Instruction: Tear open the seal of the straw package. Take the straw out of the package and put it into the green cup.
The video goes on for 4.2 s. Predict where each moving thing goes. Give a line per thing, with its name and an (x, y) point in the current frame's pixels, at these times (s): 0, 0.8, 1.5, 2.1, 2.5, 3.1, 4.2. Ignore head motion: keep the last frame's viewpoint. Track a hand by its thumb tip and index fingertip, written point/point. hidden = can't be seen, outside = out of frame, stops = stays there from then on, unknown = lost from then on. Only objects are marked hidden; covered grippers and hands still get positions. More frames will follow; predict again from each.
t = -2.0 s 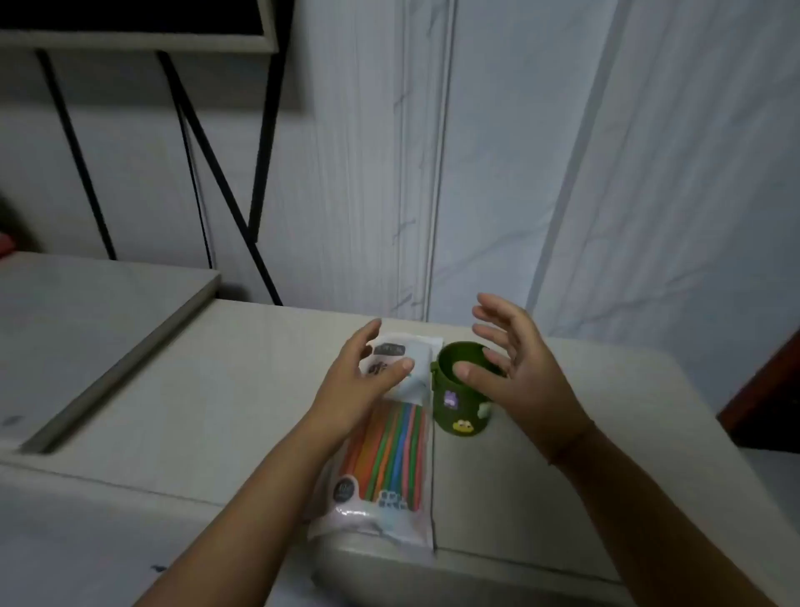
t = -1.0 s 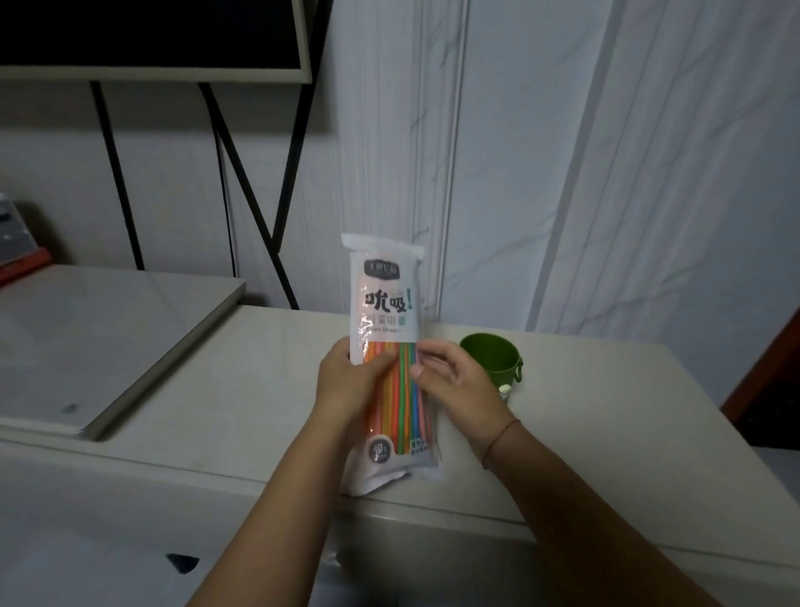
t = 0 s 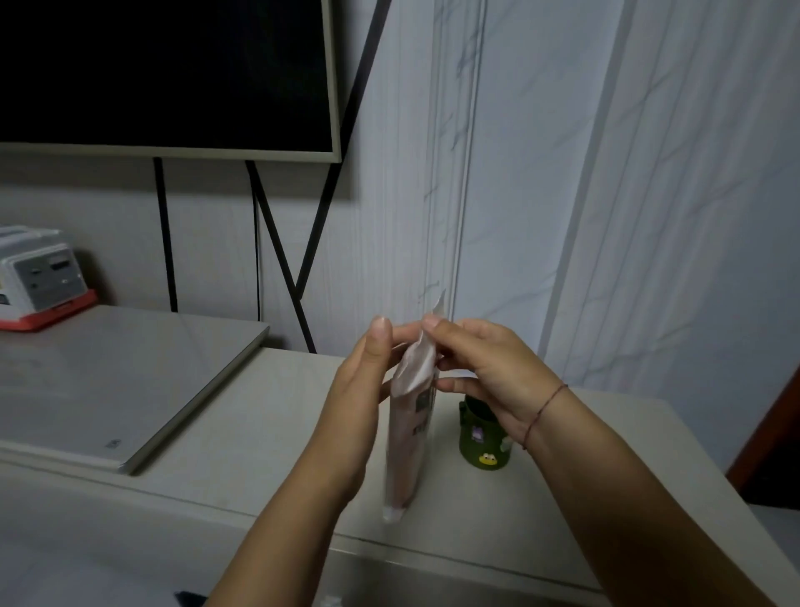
white and pink plastic straw package: (410, 419) (421, 423) (426, 426) (423, 419) (421, 410) (431, 400) (395, 344)
left hand: (390, 316)/(437, 327) (434, 331)/(440, 340) (437, 337)/(442, 347) (414, 331)/(422, 340) (419, 324)/(426, 333) (463, 391)/(507, 457) (470, 383)/(440, 352)
right hand: (422, 317)/(412, 339) (439, 335)/(433, 348) (443, 340)/(441, 348) (469, 338)/(461, 346) (486, 342)/(487, 341) (515, 375)/(495, 362) (517, 377)/(476, 369)

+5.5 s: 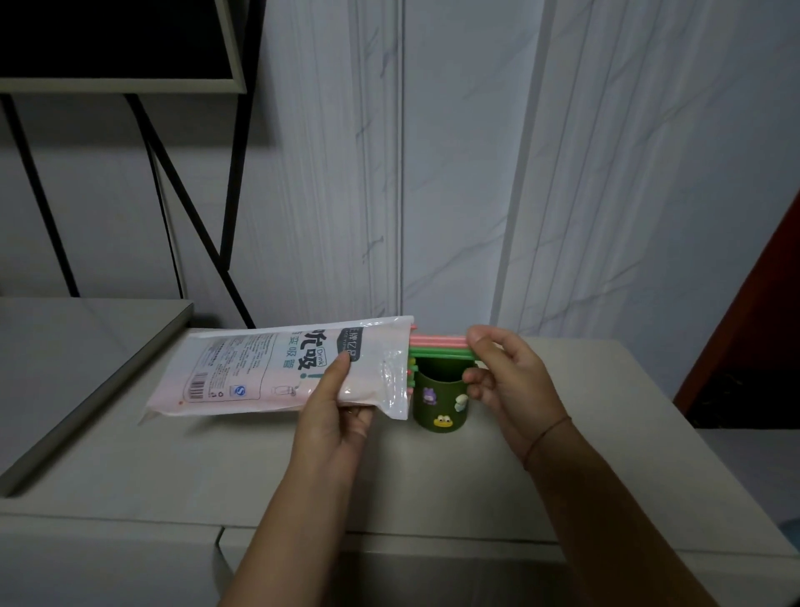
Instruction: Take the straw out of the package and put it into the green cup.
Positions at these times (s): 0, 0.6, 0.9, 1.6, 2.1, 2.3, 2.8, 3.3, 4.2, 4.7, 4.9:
white and pink plastic straw package: (285, 368) (267, 379) (288, 375) (258, 383) (291, 375) (294, 374) (292, 347) (287, 344) (301, 380) (273, 385) (278, 385)
bunch of pink and green straws: (440, 347) (445, 345) (465, 353) (547, 343) (506, 340) stops
bunch of orange, green and blue straws: hidden hidden hidden hidden hidden hidden hidden (445, 369) (437, 353) (431, 348) (438, 347)
left hand: (357, 353)/(342, 340) (333, 355)/(317, 347) (360, 360)/(341, 348) (334, 356)/(319, 351) (363, 360)/(346, 348) (365, 361)/(348, 348) (379, 360)/(361, 335) (380, 362)/(358, 339) (360, 361)/(347, 351) (335, 360)/(325, 351) (342, 363)/(330, 354)
right hand: (467, 335)/(464, 332) (485, 334)/(480, 332) (444, 341)/(438, 337) (539, 328)/(538, 334) (478, 342)/(476, 346) (476, 351)/(475, 353) (475, 357)/(447, 364) (446, 361)/(436, 359) (456, 343)/(448, 340) (483, 337)/(475, 336) (487, 331)/(480, 330)

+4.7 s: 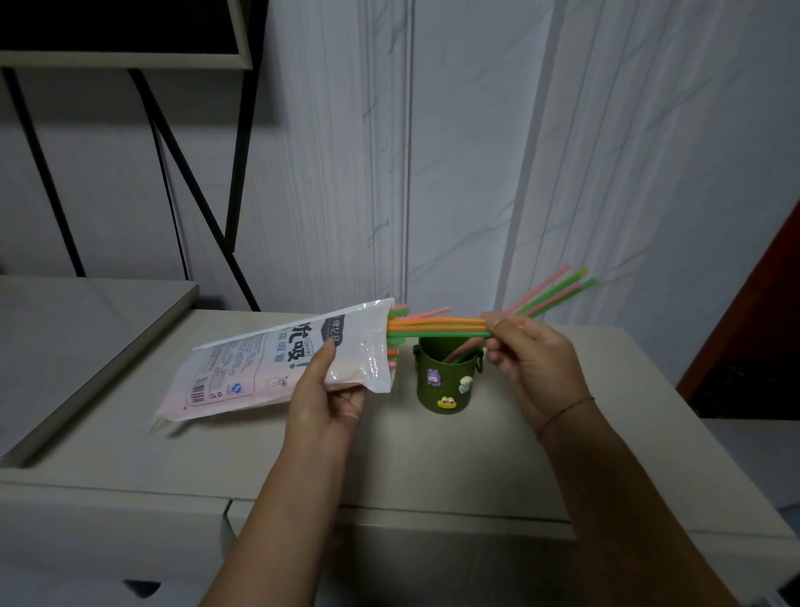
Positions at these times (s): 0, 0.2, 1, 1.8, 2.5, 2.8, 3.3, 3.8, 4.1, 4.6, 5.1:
white and pink plastic straw package: (280, 363) (284, 363) (291, 360) (248, 371) (251, 370) (261, 369) (271, 366) (288, 362) (278, 342) (294, 319) (310, 348)
bunch of orange, green and blue straws: (438, 328) (444, 327) (492, 335) (551, 324) (597, 329) (577, 319) (512, 309) stops
bunch of green, pink and yellow straws: hidden hidden hidden hidden hidden hidden hidden hidden hidden (445, 360) (441, 342)
left hand: (341, 339)/(331, 331) (348, 342)/(336, 334) (358, 344)/(344, 335) (320, 342)/(307, 339) (321, 341)/(306, 338) (332, 342)/(320, 339) (339, 343)/(324, 340) (354, 345)/(338, 337) (359, 341)/(344, 326) (379, 344)/(359, 318) (372, 348)/(359, 332)
right hand: (489, 318)/(482, 317) (493, 313)/(486, 312) (467, 320)/(460, 321) (538, 308)/(533, 310) (572, 314)/(570, 319) (546, 310)/(543, 314) (466, 330)/(471, 330) (491, 326)/(488, 339) (477, 340)/(459, 358) (447, 341)/(432, 342) (451, 330)/(447, 327)

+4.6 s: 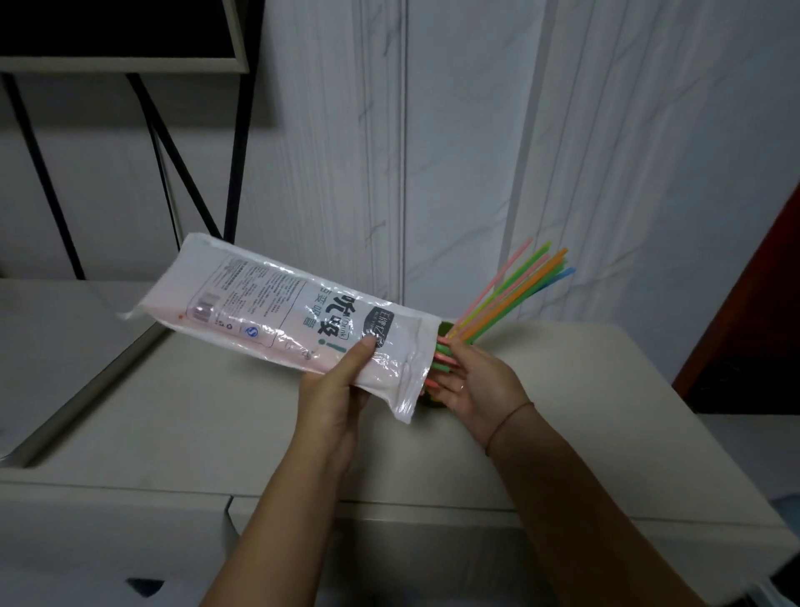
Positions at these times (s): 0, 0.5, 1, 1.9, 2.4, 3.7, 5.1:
white and pink plastic straw package: (292, 318) (308, 347) (290, 366) (296, 365) (279, 374) (271, 384) (300, 370)
bunch of green, pink and yellow straws: (441, 357) (436, 339) (426, 342) (437, 342) (447, 341) (570, 322) (496, 303)
left hand: (376, 342)/(356, 316) (369, 345)/(356, 330) (339, 338)/(331, 333) (348, 341)/(343, 338) (340, 346)/(335, 343) (335, 350)/(328, 356) (358, 347)/(348, 348)
right hand: (442, 338)/(428, 340) (447, 328)/(443, 325) (469, 328)/(465, 327) (437, 327)/(425, 329) (458, 324)/(457, 326) (537, 306)/(537, 310) (457, 329)/(473, 333)

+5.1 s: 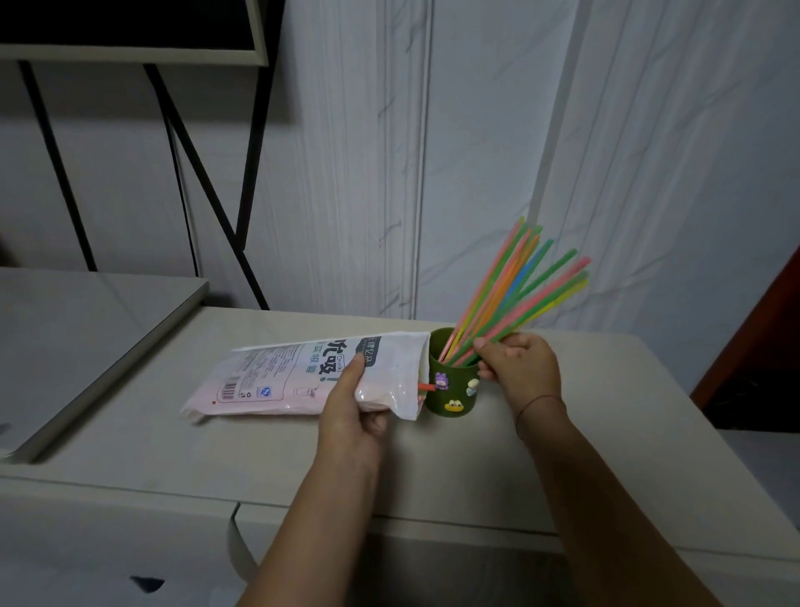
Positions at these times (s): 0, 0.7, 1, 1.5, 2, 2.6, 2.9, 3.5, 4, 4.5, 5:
white and pink plastic straw package: (312, 375) (291, 308) (290, 292) (303, 366) (304, 369) (309, 365) (312, 361) (304, 374) (306, 377) (289, 384) (298, 382)
bunch of green, pink and yellow straws: (520, 314) (549, 335) stops
bunch of thick yellow and purple straws with thin straws: hidden hidden (458, 388) (444, 364) (442, 361) (449, 365) (445, 368) (455, 354) (460, 351) (470, 352) (496, 341)
left hand: (373, 354)/(361, 354) (399, 349)/(378, 336) (410, 353)/(387, 333) (379, 361)/(367, 350) (373, 364)/(362, 355) (378, 364)/(368, 351) (380, 363)/(369, 351) (361, 359)/(354, 348) (365, 360)/(355, 352) (347, 363)/(344, 357) (362, 366)/(353, 358)
right hand: (475, 338)/(491, 342) (446, 361)/(419, 362) (449, 358)/(423, 360) (448, 355)/(435, 349) (496, 332)/(479, 351) (497, 332)/(463, 345) (447, 340)/(433, 348) (497, 336)/(493, 337) (466, 334)/(454, 334) (510, 320)/(506, 335) (459, 334)/(459, 342)

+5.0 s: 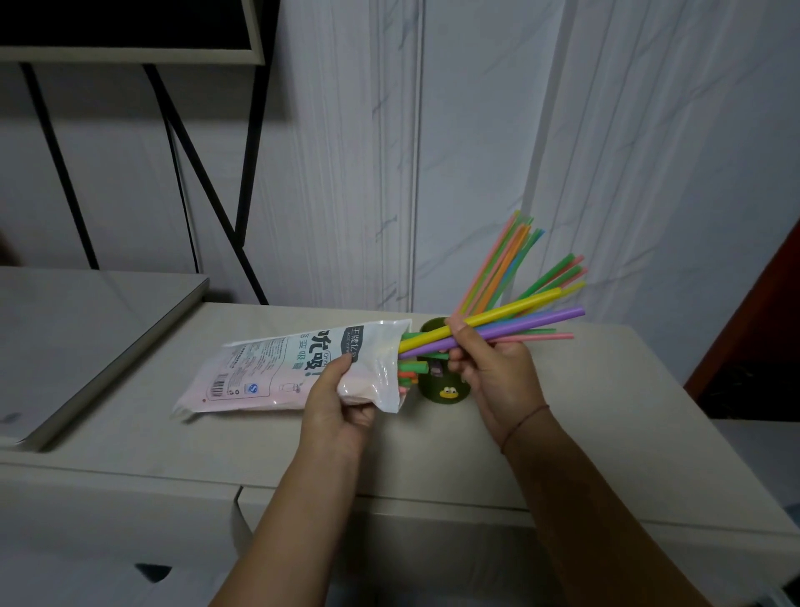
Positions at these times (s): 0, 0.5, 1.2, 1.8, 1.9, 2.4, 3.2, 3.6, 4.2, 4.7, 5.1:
white and pink plastic straw package: (298, 369) (275, 380) (257, 380) (260, 377) (261, 376) (289, 367) (304, 368) (302, 369) (311, 361) (301, 372) (292, 372)
bunch of thick yellow and purple straws with thin straws: (488, 327) (521, 322) (578, 312) (577, 302) (562, 303) (507, 312) (482, 316) stops
bunch of green and yellow straws: hidden hidden (379, 348) (382, 350) (382, 349) (404, 355) (421, 361) (425, 361) (449, 359) (461, 348) (485, 347)
left hand: (358, 354)/(351, 347) (341, 355)/(328, 349) (321, 354)/(310, 349) (325, 352)/(317, 346) (326, 351)/(317, 347) (349, 350)/(340, 345) (365, 354)/(359, 349) (367, 355)/(361, 347) (377, 350)/(370, 342) (367, 352)/(362, 349) (357, 348)/(352, 344)
right hand: (451, 320)/(451, 327) (503, 307)/(505, 318) (556, 295)/(557, 307) (553, 292)/(550, 299) (540, 295)/(539, 303) (479, 316)/(481, 329) (477, 320)/(483, 325) (487, 343)/(495, 326) (449, 346)/(447, 347) (463, 332)/(459, 330) (478, 333)/(476, 337)

